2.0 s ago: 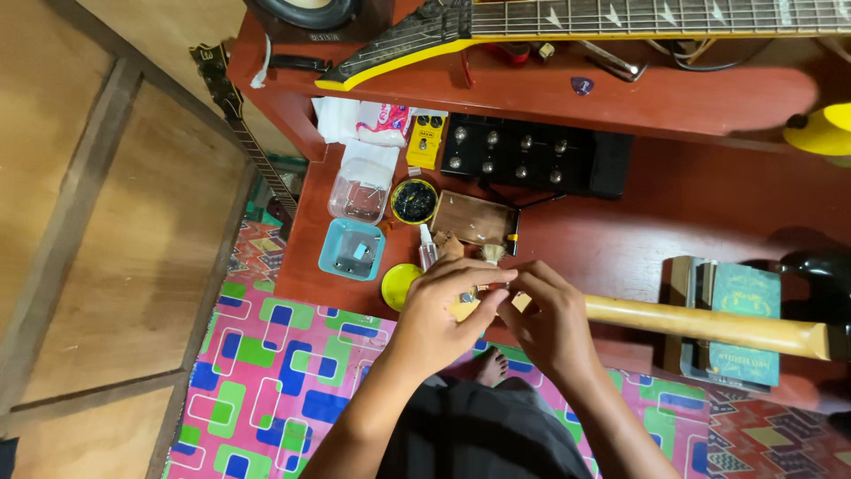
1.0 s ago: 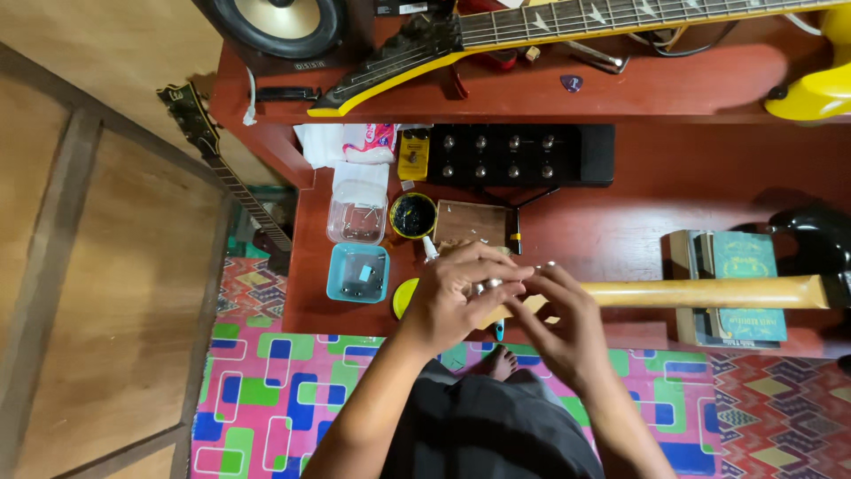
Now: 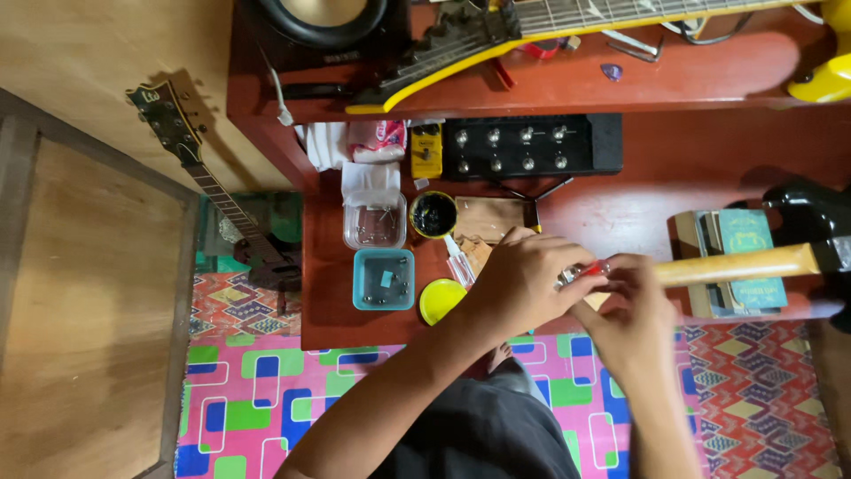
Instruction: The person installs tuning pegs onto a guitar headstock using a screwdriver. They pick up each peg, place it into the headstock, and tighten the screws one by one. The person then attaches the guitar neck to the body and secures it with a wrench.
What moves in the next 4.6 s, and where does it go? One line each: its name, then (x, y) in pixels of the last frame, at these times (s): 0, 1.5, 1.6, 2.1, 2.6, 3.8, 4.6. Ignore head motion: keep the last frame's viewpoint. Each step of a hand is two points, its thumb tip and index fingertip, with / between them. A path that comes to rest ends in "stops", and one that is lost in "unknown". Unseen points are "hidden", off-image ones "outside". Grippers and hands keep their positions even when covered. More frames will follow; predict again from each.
sunburst electric guitar with maple neck: (731, 266) (797, 273) (799, 273) (778, 257) (774, 254) (825, 265) (704, 268)
red-handled screwdriver: (588, 271) hidden hidden hidden (531, 219) (501, 246) (501, 246)
left hand: (592, 281)/(592, 270) (608, 293)/(605, 278) (612, 289)/(608, 275) (602, 287)/(602, 277) (530, 228)/(518, 239) (614, 288)/(619, 284) (707, 291)/(747, 254)
right hand: (578, 298)/(608, 271) (609, 291)/(623, 278) (612, 285)/(629, 272) (621, 287)/(600, 276) (682, 248)/(667, 250) (669, 368)/(668, 364) (845, 323)/(830, 313)

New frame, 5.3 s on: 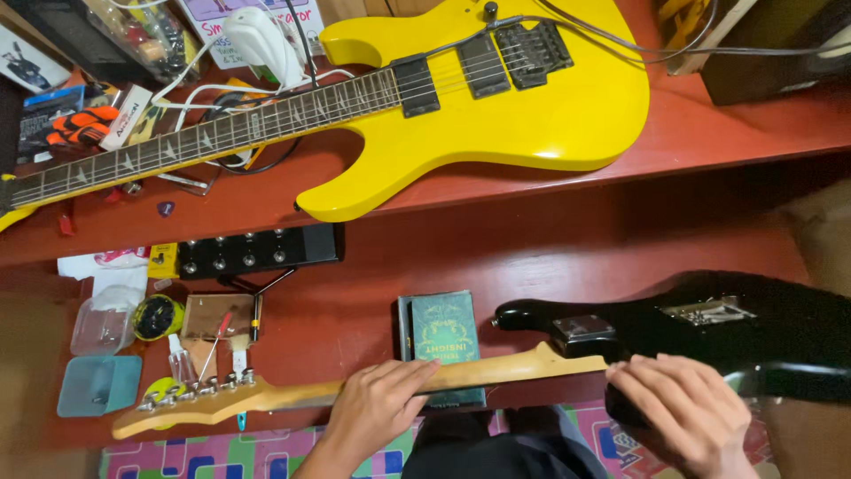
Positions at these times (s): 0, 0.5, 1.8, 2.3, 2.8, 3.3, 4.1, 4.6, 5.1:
sunburst electric guitar with maple neck: (465, 374) (486, 375) (481, 336) (508, 332) stops
small metal tuner bushing nut: hidden hidden hidden hidden hidden hidden (181, 458) (279, 396) (291, 389)
left hand: (418, 392)/(434, 362) (448, 394)/(440, 376) (364, 386)/(344, 363) (168, 438)/(175, 431) (92, 453)/(93, 439) (95, 436)/(101, 424) (158, 460)/(181, 445) (281, 405)/(289, 397) (294, 396)/(298, 393)
right hand: (624, 393)/(613, 368) (567, 303)/(557, 280) (515, 287)/(511, 243) (141, 401)/(129, 399) (138, 376)/(138, 380) (150, 372)/(148, 384) (194, 464)/(197, 448) (285, 409)/(276, 398) (300, 400)/(290, 386)

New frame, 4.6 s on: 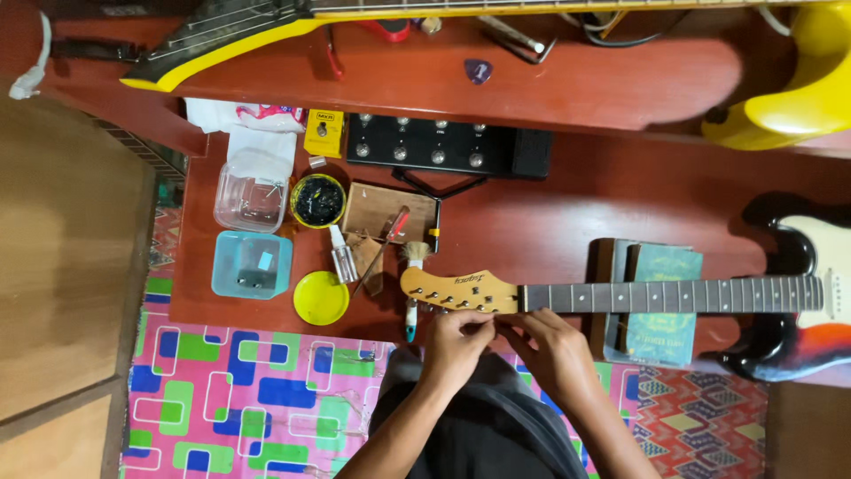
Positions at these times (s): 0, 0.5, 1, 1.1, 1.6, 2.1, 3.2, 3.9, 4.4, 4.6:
black L-shaped socket wrench: (439, 202) (439, 202) (439, 202) (439, 202) (435, 203) (470, 213) (576, 344) (573, 332) stops
left hand: (492, 325)/(497, 317) (489, 315)/(491, 312) (493, 328)/(493, 318) (505, 317)/(494, 314) (497, 320)/(488, 315) (505, 317)/(497, 316) (516, 325)/(493, 304) (505, 316)/(496, 317) (491, 320)/(491, 321) (496, 322)/(487, 309)
right hand: (508, 333)/(499, 319) (505, 322)/(491, 305) (506, 319)/(504, 311) (512, 315)/(505, 317) (423, 216)/(451, 230) (457, 219)/(463, 232) (551, 345)/(541, 334) (545, 325)/(534, 318) (554, 331)/(542, 324) (551, 330)/(539, 322)

